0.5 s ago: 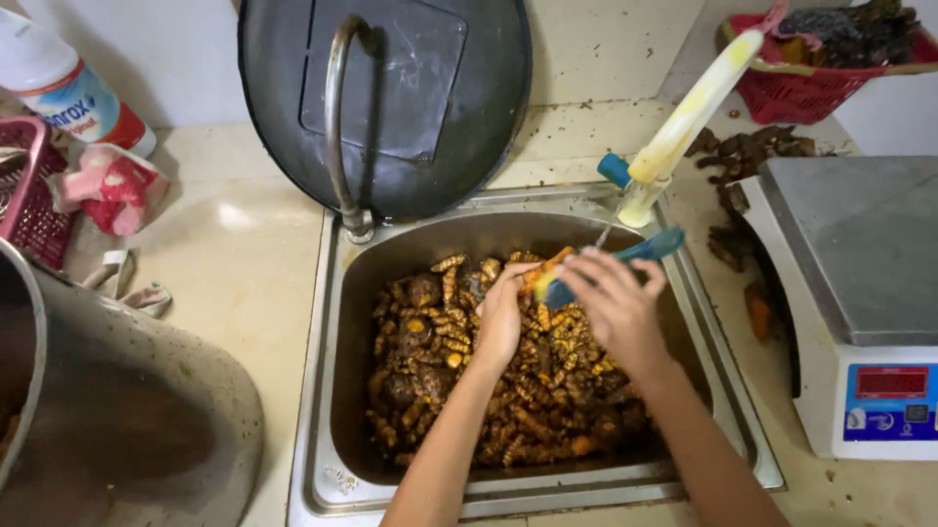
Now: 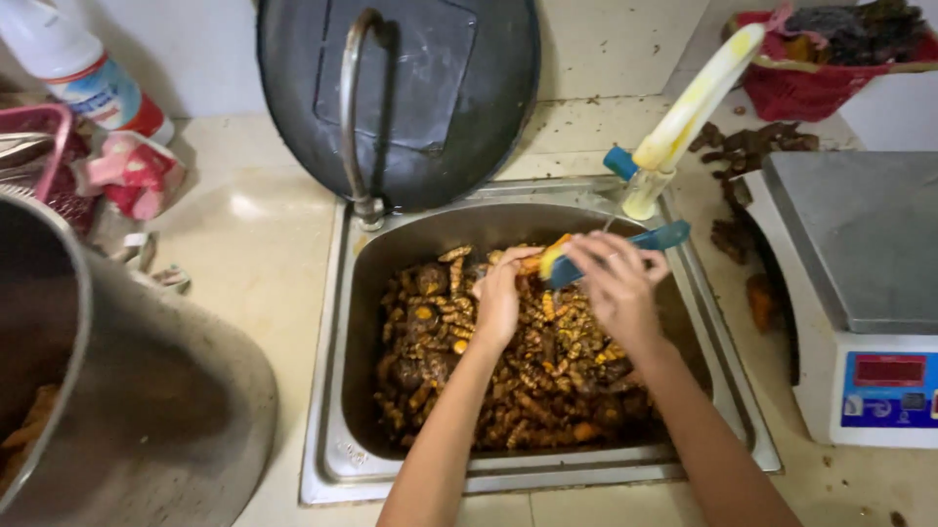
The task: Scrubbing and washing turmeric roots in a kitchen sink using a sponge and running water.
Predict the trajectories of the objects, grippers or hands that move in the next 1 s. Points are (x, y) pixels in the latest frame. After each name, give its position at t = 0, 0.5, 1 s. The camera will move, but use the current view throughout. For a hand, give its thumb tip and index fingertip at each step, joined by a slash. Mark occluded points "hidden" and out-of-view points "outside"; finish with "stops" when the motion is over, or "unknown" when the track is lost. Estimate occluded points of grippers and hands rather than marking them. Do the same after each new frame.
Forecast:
right hand: (590, 271)/(567, 247) (605, 265)/(576, 239) (612, 260)/(584, 230)

